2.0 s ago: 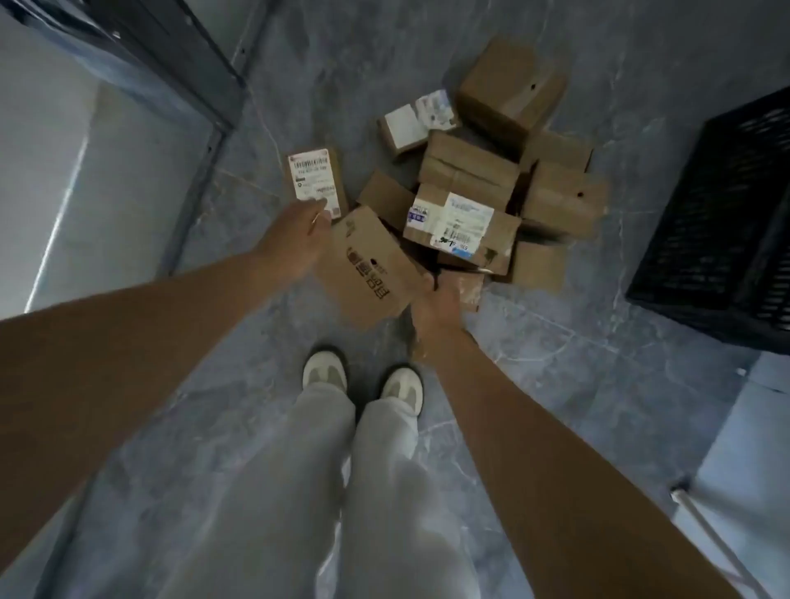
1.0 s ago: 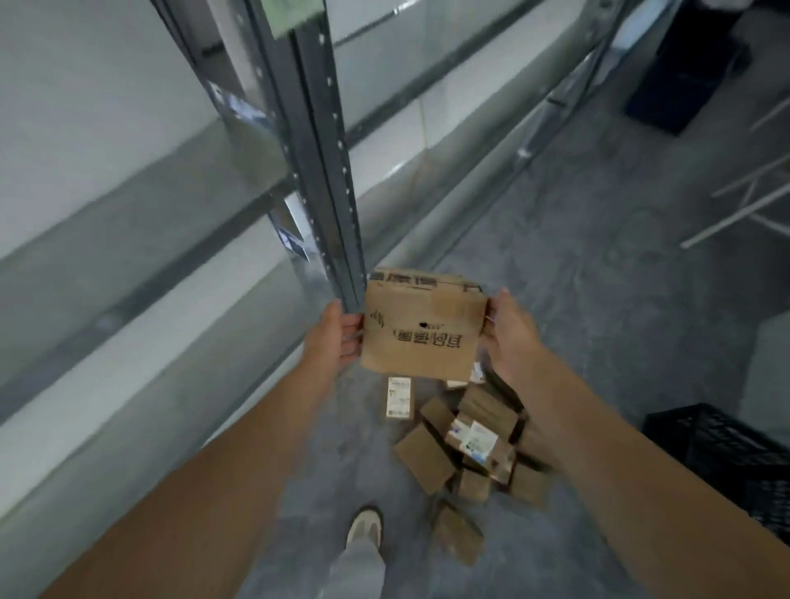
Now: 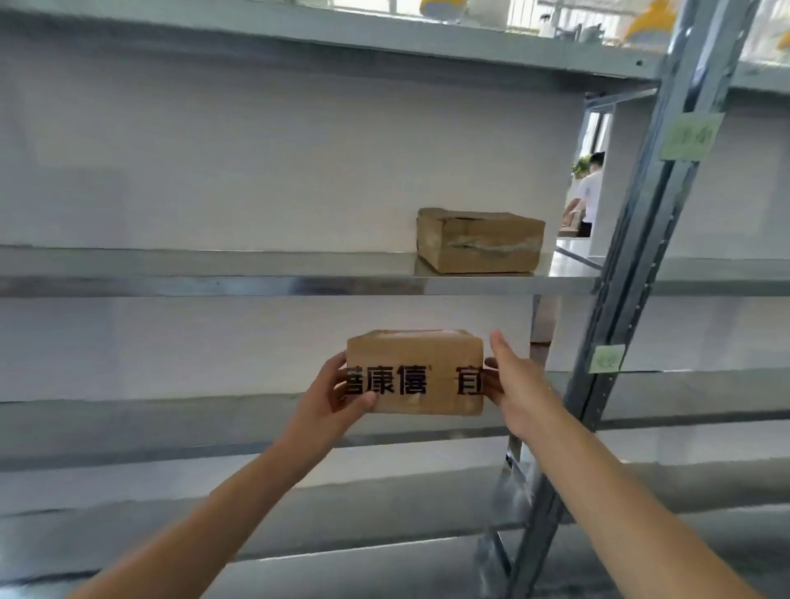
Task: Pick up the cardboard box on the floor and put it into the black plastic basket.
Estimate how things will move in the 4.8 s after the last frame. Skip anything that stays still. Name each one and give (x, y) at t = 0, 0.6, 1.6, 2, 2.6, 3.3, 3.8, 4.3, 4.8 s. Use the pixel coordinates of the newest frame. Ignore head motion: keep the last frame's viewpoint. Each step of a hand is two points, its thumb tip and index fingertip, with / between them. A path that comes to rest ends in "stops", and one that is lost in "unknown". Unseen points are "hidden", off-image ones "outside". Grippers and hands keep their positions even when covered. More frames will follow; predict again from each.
square cardboard box with black print, marked 0.5: (413, 372) outside outside outside outside outside outside outside outside
left hand: (371, 398)/(365, 358) outside outside outside outside outside outside outside outside
right hand: (491, 331)/(480, 357) (83, 398)/(115, 373) outside outside outside outside outside outside outside

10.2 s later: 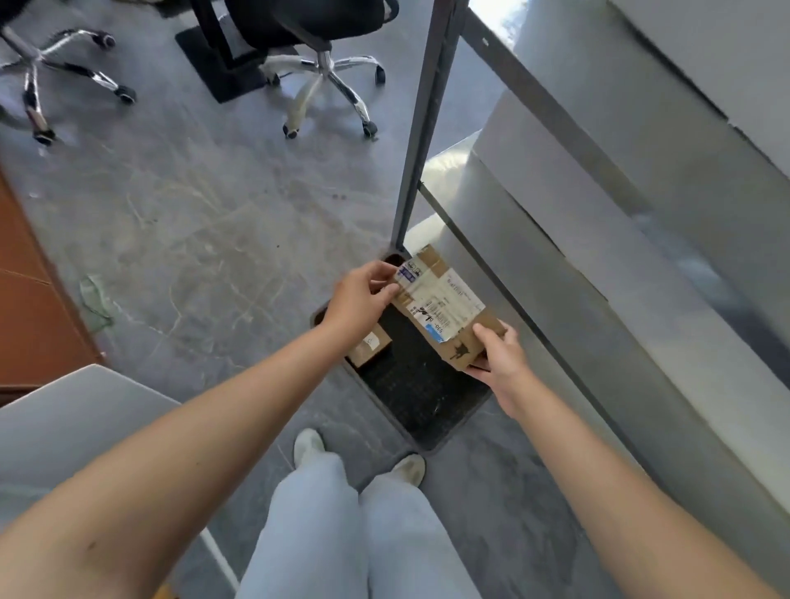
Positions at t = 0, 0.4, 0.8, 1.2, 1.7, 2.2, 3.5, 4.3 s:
flat cardboard box with purple and blue labels: (446, 308) (428, 307) (408, 307) (396, 316) (389, 313) stops
left hand: (400, 286)/(404, 275) (398, 282)/(399, 276) (376, 289)/(389, 276) (373, 304)/(379, 289) (373, 305)/(375, 285) (436, 228)/(456, 198) unknown
right hand: (474, 328)/(485, 320) (443, 318)/(464, 315) (422, 317)/(441, 316) (407, 325)/(419, 318) (409, 319)/(426, 319) (440, 230)/(433, 225) unknown

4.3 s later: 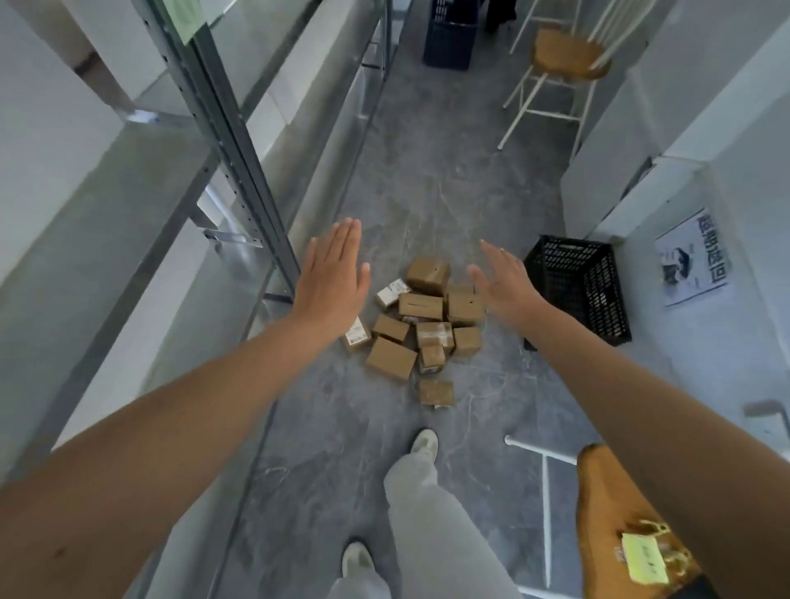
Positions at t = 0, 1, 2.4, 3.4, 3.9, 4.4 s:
small cardboard box with yellow-marked label: (432, 357) (432, 357) (445, 34) hidden hidden hidden
left hand: (364, 261)/(352, 219) (392, 321)/(389, 314) (440, 5)/(421, 21) unknown
right hand: (471, 265)/(484, 241) (436, 329)/(443, 333) outside/(471, 26) unknown

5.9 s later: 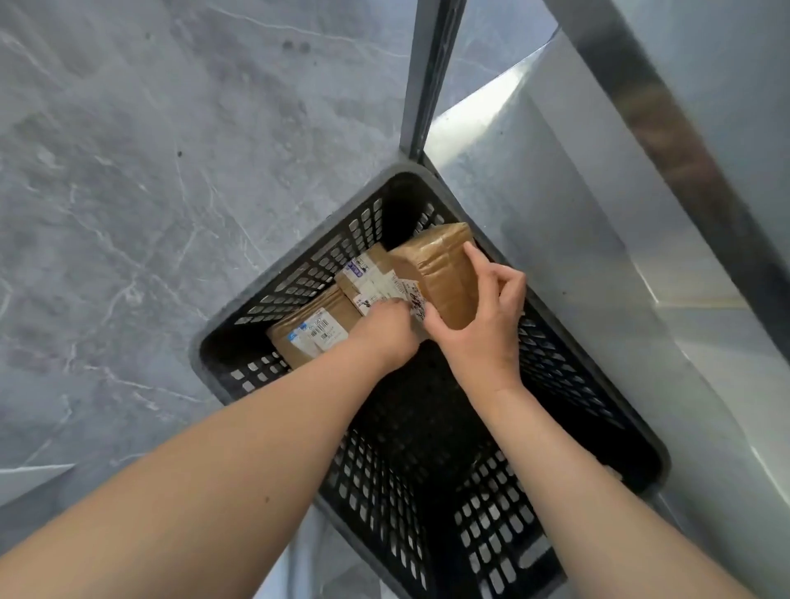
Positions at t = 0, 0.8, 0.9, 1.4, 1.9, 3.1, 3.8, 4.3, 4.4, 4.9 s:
flat cardboard box with purple and blue labels: (374, 279) (374, 279) (374, 279) (374, 279) (406, 268) hidden hidden hidden hidden hidden
small cardboard box with yellow-marked label: (437, 274) (457, 373) (447, 363) (467, 343) (465, 343) (468, 350) stops
left hand: (406, 327)/(408, 313) (441, 399)/(444, 370) (441, 405)/(443, 370) (452, 387)/(447, 364) (409, 290)/(375, 270) unknown
right hand: (426, 307)/(470, 244) (473, 371)/(484, 351) (464, 359)/(468, 335) (482, 368)/(515, 362) (472, 363)/(492, 355) unknown

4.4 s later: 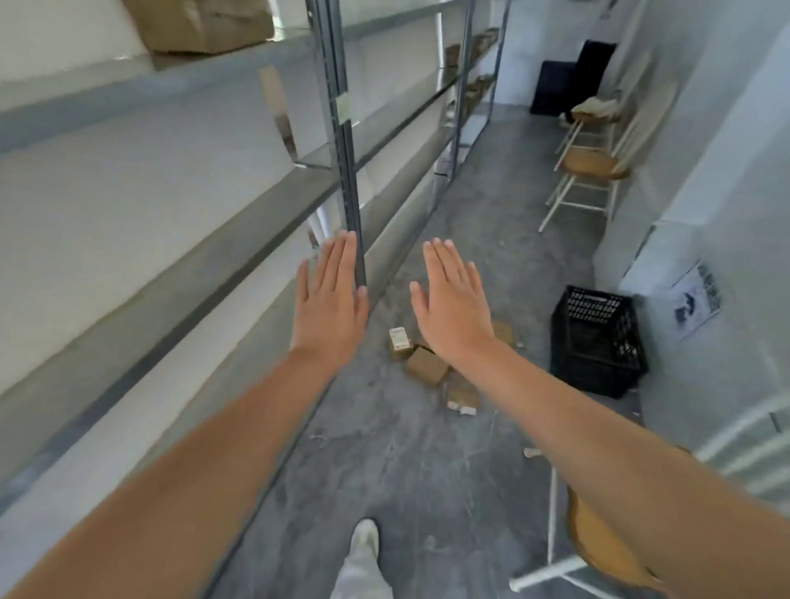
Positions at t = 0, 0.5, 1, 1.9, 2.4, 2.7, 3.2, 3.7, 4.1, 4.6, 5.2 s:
plain cardboard box with scribbled label: (427, 366) (427, 366) (427, 366) (420, 327) (415, 301) (397, 240) (327, 214) (118, 473) outside outside outside
left hand: (357, 288)/(345, 240) (410, 210)/(410, 181) (439, 237)/(434, 221) unknown
right hand: (418, 280)/(432, 241) (467, 236)/(482, 217) (477, 263)/(480, 254) unknown

